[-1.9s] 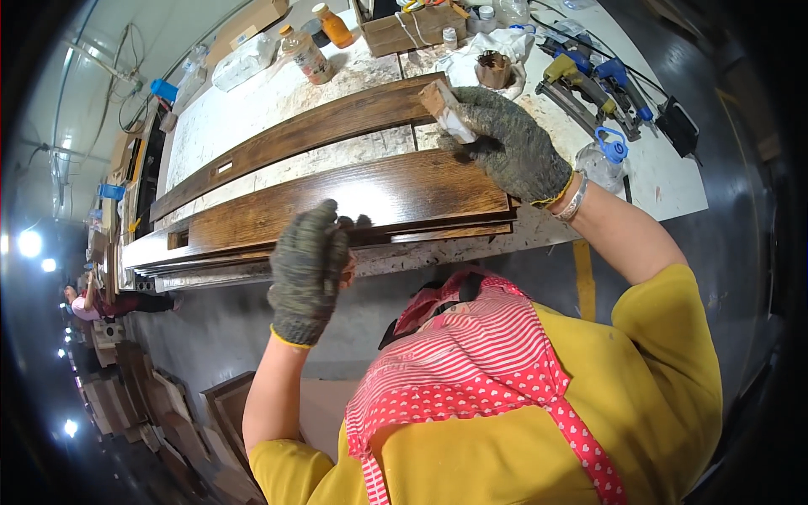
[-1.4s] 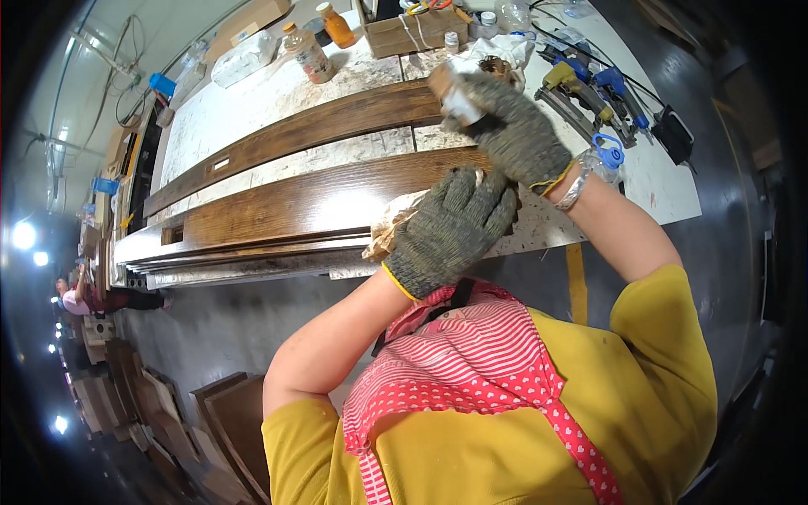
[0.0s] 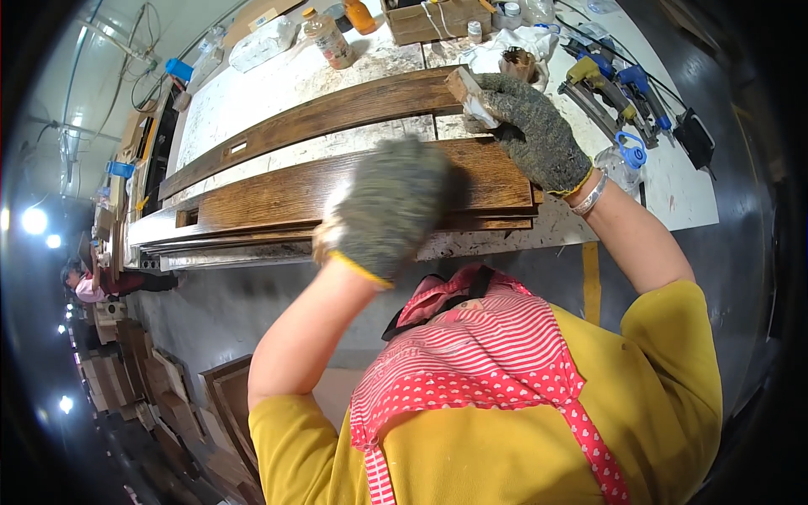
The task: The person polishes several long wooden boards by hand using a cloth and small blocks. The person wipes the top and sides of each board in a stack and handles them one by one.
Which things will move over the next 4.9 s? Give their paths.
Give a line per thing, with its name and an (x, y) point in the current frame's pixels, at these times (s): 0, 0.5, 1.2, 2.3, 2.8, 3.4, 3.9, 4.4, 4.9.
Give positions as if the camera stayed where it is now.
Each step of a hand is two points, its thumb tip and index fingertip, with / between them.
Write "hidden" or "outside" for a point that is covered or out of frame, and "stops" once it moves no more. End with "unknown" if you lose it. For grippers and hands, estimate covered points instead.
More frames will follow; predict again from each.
stained white cloth: (331, 225) (282, 239) (257, 263) (502, 199) (406, 181) (292, 203) (179, 226) (184, 220) (187, 212)
small sanding block: (470, 97) (469, 103) (467, 110) (464, 109) (474, 112) (381, 114) (379, 119) (397, 117) (311, 133)
left hand: (446, 194)/(436, 189) (384, 166)/(370, 164) (303, 209)/(292, 199) (469, 198)/(466, 164) (365, 182)/(352, 166) (272, 216)/(264, 210) (168, 242)/(166, 240) (191, 233)/(185, 233) (193, 232)/(188, 229)
right hand: (506, 129)/(475, 96) (494, 136)/(467, 101) (484, 118)/(470, 95) (477, 111)/(466, 96) (488, 115)/(476, 92) (382, 115)/(388, 101) (377, 126)/(385, 106) (399, 125)/(403, 102) (308, 142)/(319, 120)

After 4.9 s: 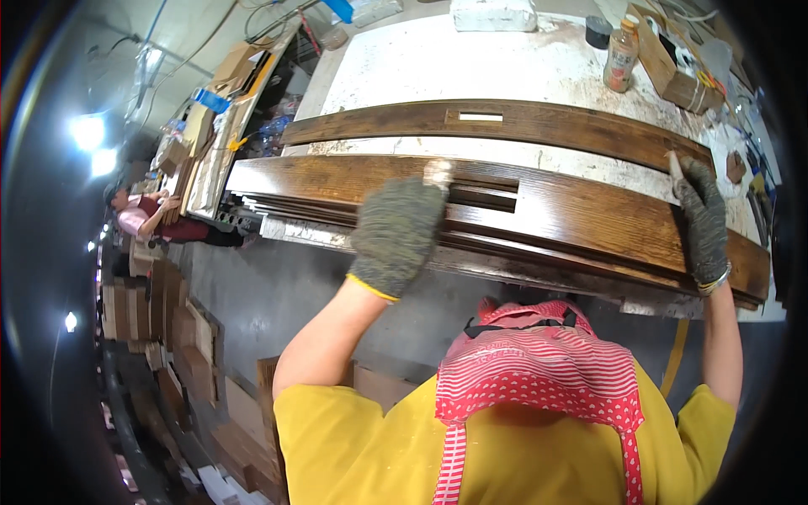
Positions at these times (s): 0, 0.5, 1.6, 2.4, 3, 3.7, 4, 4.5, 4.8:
stained white cloth: (437, 174) (300, 172) hidden (378, 143) (351, 140) (328, 146) (314, 146) hidden hidden
small sanding block: (675, 173) (673, 174) (677, 168) (680, 170) (678, 170) (696, 164) (625, 145) (612, 146) (623, 148)
left hand: (437, 208)/(429, 200) (307, 187)/(299, 187) (525, 171)/(519, 163) (379, 153)/(380, 141) (353, 145)/(348, 134) (324, 146)/(317, 143) (303, 148)/(300, 144) (354, 153)/(354, 142) (320, 155)/(320, 149)
right hand: (681, 184)/(680, 163) (679, 188)/(683, 168) (682, 190)/(683, 166) (687, 186)/(688, 162) (684, 185)/(686, 159) (698, 178)/(699, 158) (625, 155)/(633, 136) (616, 157)/(623, 141) (629, 162)/(638, 144)

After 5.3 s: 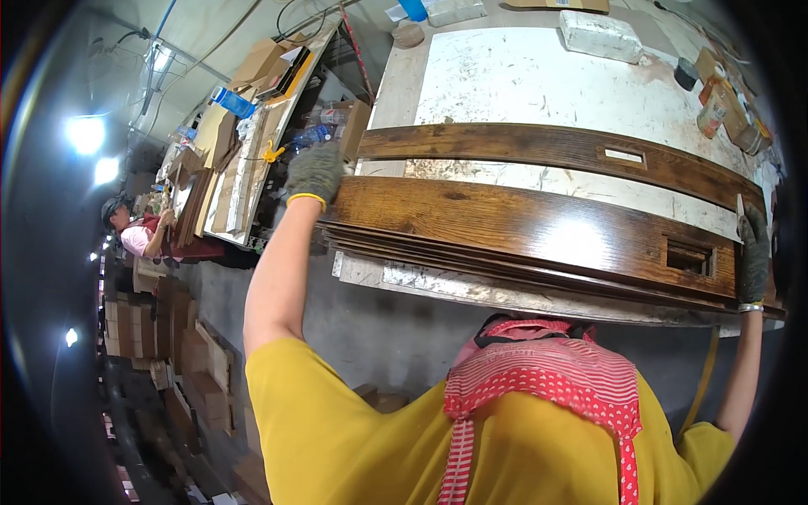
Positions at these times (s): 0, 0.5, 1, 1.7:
left hand: (332, 158)/(329, 157) (297, 168)/(293, 168) (283, 172)/(279, 178) (502, 225)/(492, 211)

